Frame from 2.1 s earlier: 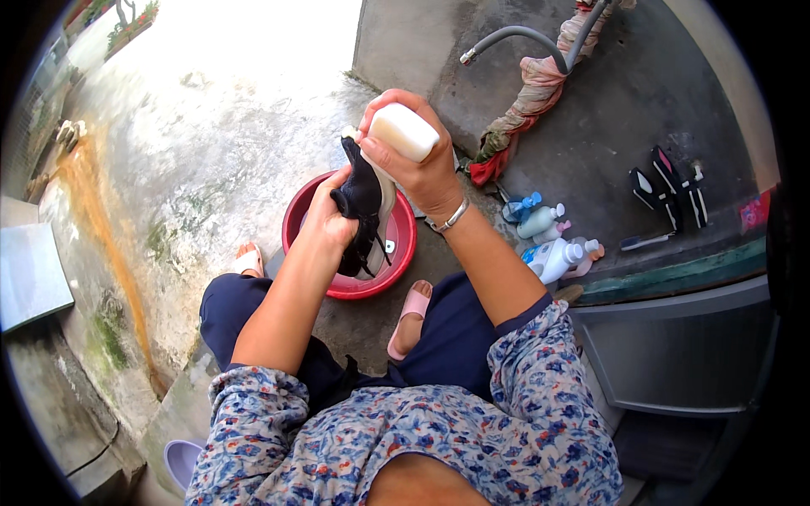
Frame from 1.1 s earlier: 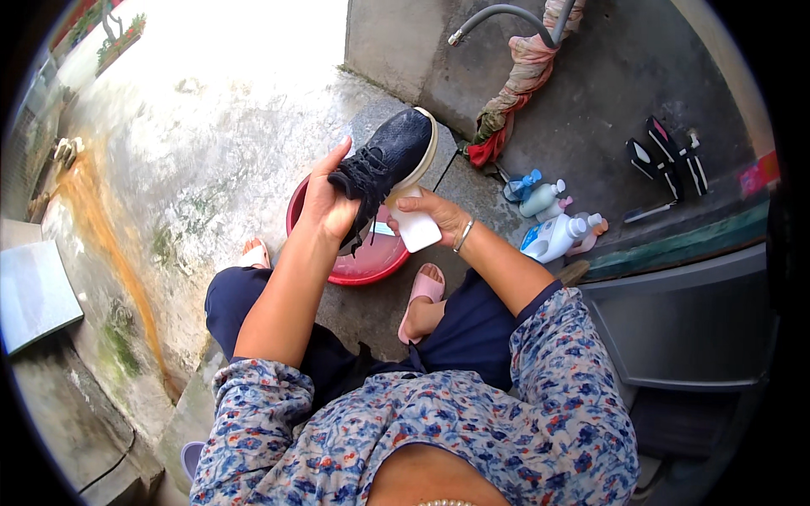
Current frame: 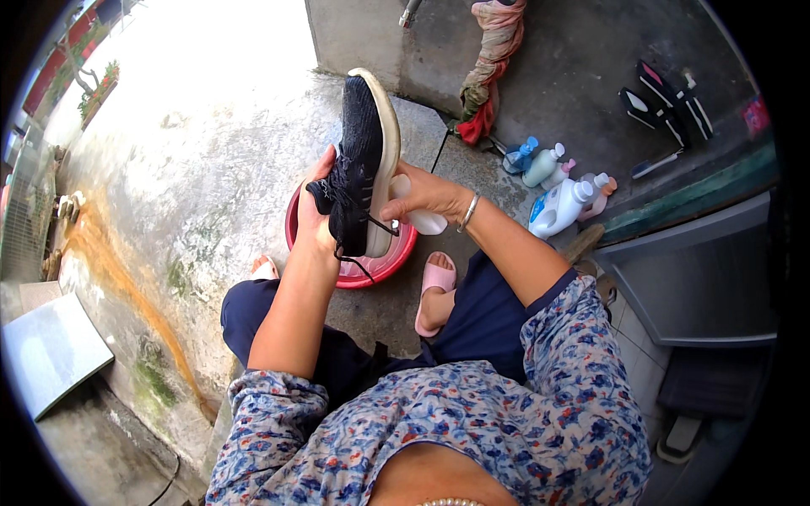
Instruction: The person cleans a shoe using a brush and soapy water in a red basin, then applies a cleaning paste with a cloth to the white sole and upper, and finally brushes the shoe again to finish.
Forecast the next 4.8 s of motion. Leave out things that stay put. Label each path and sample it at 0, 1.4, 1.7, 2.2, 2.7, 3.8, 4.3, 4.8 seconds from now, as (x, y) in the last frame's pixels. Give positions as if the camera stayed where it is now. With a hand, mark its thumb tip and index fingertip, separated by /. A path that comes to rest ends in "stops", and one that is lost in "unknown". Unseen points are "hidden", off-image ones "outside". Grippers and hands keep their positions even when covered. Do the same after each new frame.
black sneaker with white sole: (366, 162) (353, 165) (369, 193) (365, 206) (381, 225) (380, 221) (358, 183) (380, 195)
white soap bar: (418, 213) (422, 187) (378, 112) (378, 157) (392, 148) (409, 133) (401, 177) (418, 110)
left hand: (329, 146)/(366, 141) (354, 170)/(356, 163) (362, 169)/(371, 182) (371, 199)/(372, 184) (382, 210)/(382, 201) (382, 200)/(383, 199) (371, 183)/(368, 176) (376, 187)/(380, 190)
right hand: (380, 211)/(364, 153) (397, 143)/(405, 115) (362, 93)/(361, 41) (359, 146)/(358, 85) (379, 129)/(384, 67) (414, 110)/(423, 70) (404, 147)/(399, 147) (396, 94)/(419, 69)

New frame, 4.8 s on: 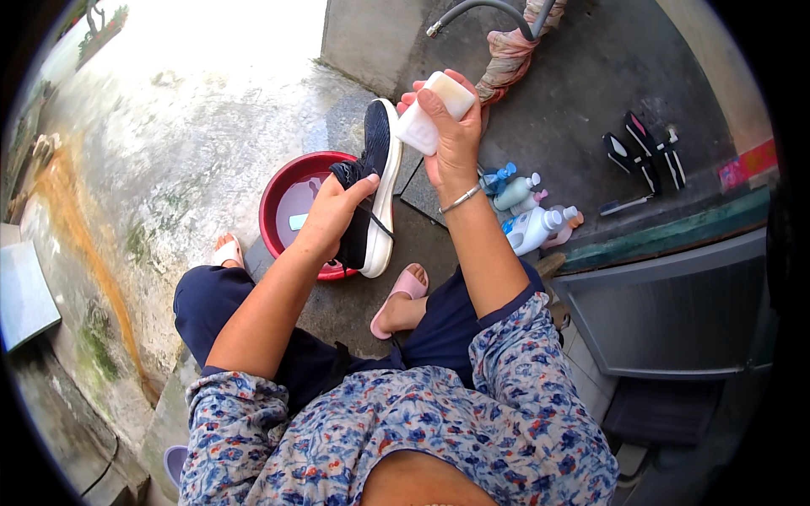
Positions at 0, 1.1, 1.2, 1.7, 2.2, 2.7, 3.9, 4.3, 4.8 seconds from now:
black sneaker with white sole: (377, 183) (353, 164) (340, 164) (323, 156) (339, 161) (320, 170) (335, 146) (319, 136) (347, 170)
white soap bar: (434, 111) (380, 116) (370, 137) (400, 204) (419, 177) (382, 109) (410, 140) (400, 144) (395, 101)
left hand: (376, 175)/(377, 179) (333, 142)/(343, 139) (317, 134)/(334, 133) (306, 123)/(312, 122) (348, 145)/(357, 139) (348, 155)/(362, 155) (368, 188)/(364, 158) (354, 175)/(353, 147) (360, 157)/(363, 140)
right hand: (421, 92)/(443, 76) (363, 109)/(391, 82) (343, 140)/(368, 109) (396, 187)/(408, 166) (418, 151)/(429, 137) (360, 121)/(361, 88) (380, 138)/(401, 102) (372, 137)/(395, 98) (363, 91)/(383, 70)

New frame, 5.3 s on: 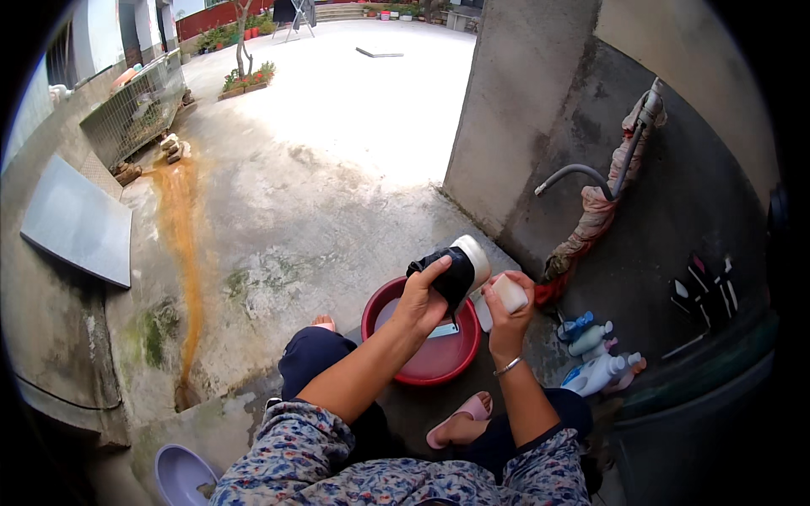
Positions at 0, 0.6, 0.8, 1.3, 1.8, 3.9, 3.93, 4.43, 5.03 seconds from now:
black sneaker with white sole: (451, 272) (451, 276) (447, 273) (438, 316) (446, 319) (435, 285) (436, 285) (458, 277) (476, 285)
white soap bar: (504, 297) (494, 291) (488, 291) (475, 300) (486, 289) (488, 350) (482, 353) (504, 333) (525, 309)
left hand: (446, 255)/(452, 249) (482, 292)/(475, 273) (463, 266)/(461, 260) (431, 246)/(450, 251) (445, 250)/(465, 258) (381, 229)/(408, 228) (386, 229)/(410, 229) (463, 272)/(458, 281) (462, 274)/(467, 279)
right hand: (491, 281)/(511, 265) (481, 284)/(494, 261) (480, 276)/(491, 253) (452, 289)/(465, 272) (465, 273)/(482, 255) (482, 338)/(498, 320) (480, 339)/(495, 322) (514, 312)/(516, 301) (536, 280)/(541, 277)

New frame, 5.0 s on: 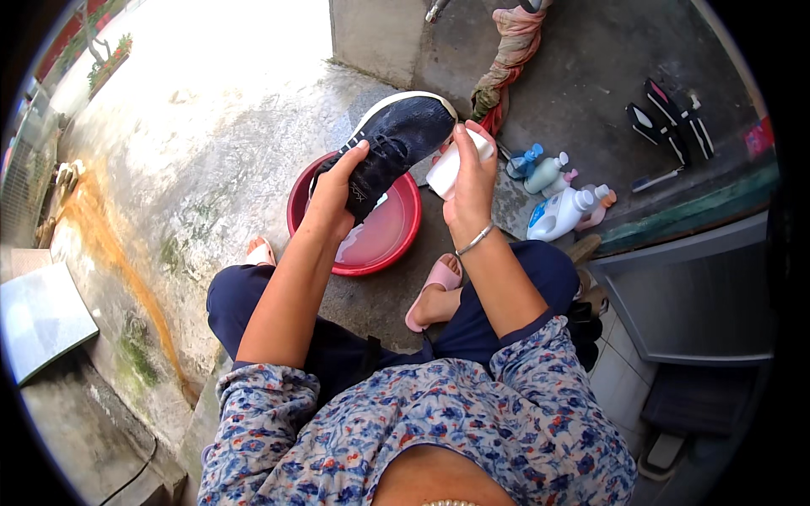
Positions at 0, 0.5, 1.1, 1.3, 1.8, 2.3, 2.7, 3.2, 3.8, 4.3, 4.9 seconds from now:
black sneaker with white sole: (386, 149) (386, 187) (376, 147) (369, 144) (384, 177) (395, 212) (397, 219) (394, 221) (369, 222) (339, 153) (445, 103)
white soap bar: (458, 162) (383, 121) (394, 196) (409, 175) (430, 178) (442, 201) (438, 208) (442, 208) (464, 166) hidden hidden
left hand: (362, 141)/(374, 145) (347, 149)/(390, 143) (341, 142)/(379, 137) (363, 145)/(378, 142) (385, 194)/(380, 178) (337, 160)/(321, 168) (347, 166)/(325, 171) (378, 191)/(373, 183) (378, 174)/(369, 181) (397, 181)/(385, 180) (362, 172)/(378, 164)
right hand: (462, 124)/(468, 119) (359, 135)/(374, 112) (390, 200)/(386, 172) (402, 178)/(399, 157) (408, 179)/(400, 151) (427, 196)/(417, 171) (421, 205)/(411, 180) (427, 207)/(410, 179) (452, 159)/(443, 123) (374, 224)/(372, 203) (479, 108)/(459, 94)

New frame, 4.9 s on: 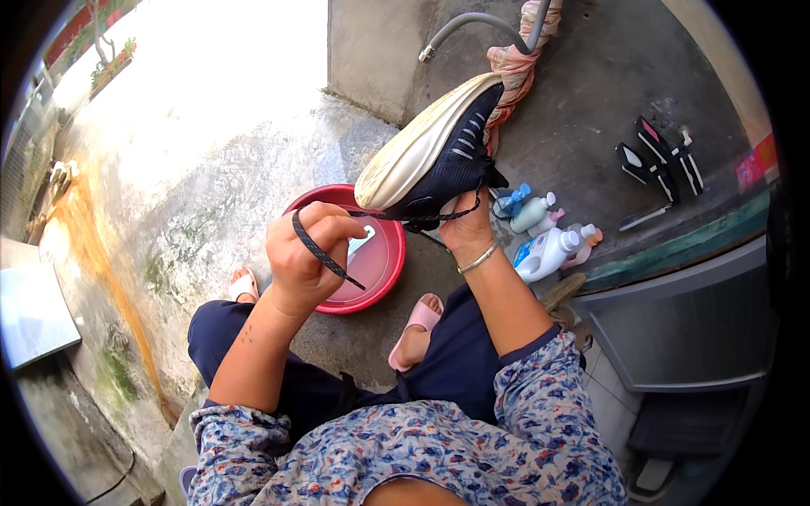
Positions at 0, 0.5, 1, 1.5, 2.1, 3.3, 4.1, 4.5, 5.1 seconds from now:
black sneaker with white sole: (433, 152) (482, 146) (423, 172) (364, 173) (364, 178) (359, 172) (369, 195) (359, 180) (366, 181)
left hand: (345, 223)/(361, 217) (276, 172)/(285, 162) (331, 207)/(326, 171) (345, 198)/(342, 178) (328, 194)/(351, 189) (339, 201)/(339, 171) (353, 212)/(370, 212) (347, 200)/(360, 198) (351, 205)/(370, 194)
right hand: (468, 155)/(448, 140) (496, 172)/(490, 142) (450, 172)/(435, 155) (361, 195)/(363, 169) (364, 212)/(353, 194) (371, 234)/(362, 207) (373, 217)/(370, 202) (370, 213)/(361, 196) (380, 217)/(366, 187)

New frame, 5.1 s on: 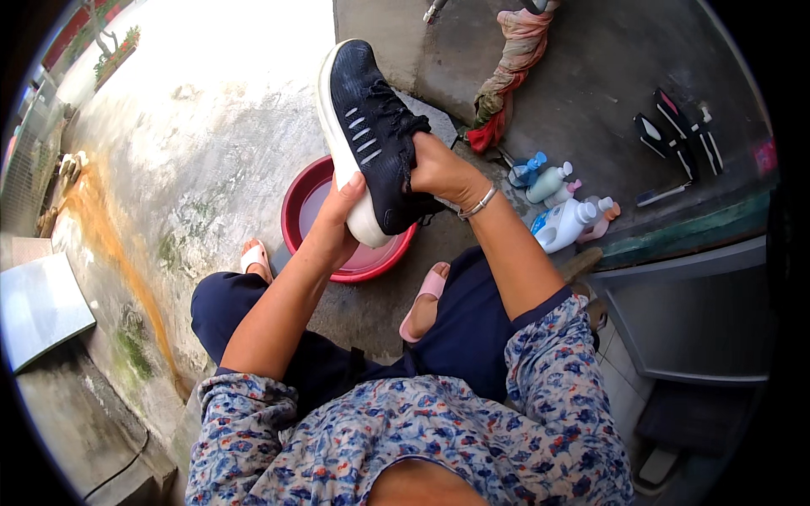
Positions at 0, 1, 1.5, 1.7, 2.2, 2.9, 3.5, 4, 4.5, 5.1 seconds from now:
black sneaker with white sole: (368, 142) (379, 170) (361, 165) (360, 168) (372, 167) (350, 145) (378, 164) (354, 151) (329, 192) (325, 206)
white soap bar: hidden hidden (403, 168) (392, 191) (397, 144) (370, 178) (395, 137) (514, 122) (515, 219) (516, 216)
left hand: (352, 166)/(375, 157) (350, 170)/(376, 173) (333, 163)/(363, 161) (328, 165)/(361, 161) (334, 165)/(373, 159) (343, 178)/(363, 164) (366, 178)/(361, 140) (323, 150)/(352, 142) (303, 192)/(322, 192) (297, 202)/(312, 203)
right hand: (383, 178)/(369, 148) (387, 203)/(374, 182) (379, 181)/(384, 155) (378, 189)/(380, 163) (386, 152)/(390, 122) (368, 201)/(360, 180) (391, 139)/(389, 103) (515, 113)/(509, 98) (510, 214)/(521, 218) (520, 203)/(523, 199)

